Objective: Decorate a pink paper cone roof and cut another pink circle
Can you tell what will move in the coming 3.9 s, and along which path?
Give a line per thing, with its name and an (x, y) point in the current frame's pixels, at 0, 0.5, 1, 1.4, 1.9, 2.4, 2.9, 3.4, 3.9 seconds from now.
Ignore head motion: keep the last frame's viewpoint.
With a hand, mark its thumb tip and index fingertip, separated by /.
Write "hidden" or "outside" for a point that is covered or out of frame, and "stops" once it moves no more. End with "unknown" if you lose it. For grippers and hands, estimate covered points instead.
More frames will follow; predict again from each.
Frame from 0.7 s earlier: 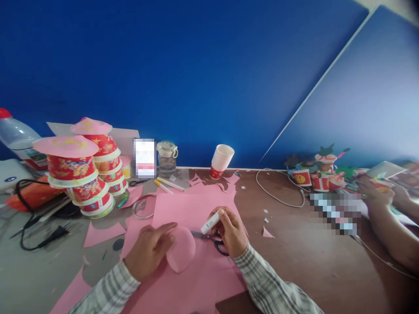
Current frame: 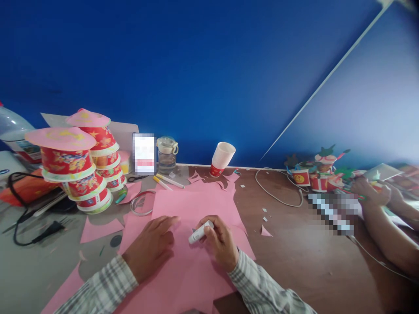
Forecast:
white glue stick: (200, 232) (195, 238) (194, 240) (188, 246) (185, 244) (187, 244) (190, 239) (196, 236) (196, 238)
pink paper circle: (179, 245) (180, 250) (179, 251) (177, 252) (175, 253) (176, 253) stops
left hand: (174, 253)/(171, 248) (176, 267)/(186, 242) (170, 252)/(178, 246) (173, 254)/(179, 243) (174, 259)/(183, 242) unknown
right hand: (205, 226)/(201, 226) (199, 236)/(193, 234) (197, 239)/(190, 236) (187, 249)/(181, 243) (182, 250)/(180, 247) (184, 249)/(180, 244) (187, 244)/(183, 244) (193, 240)/(189, 240) (194, 241)/(191, 241)

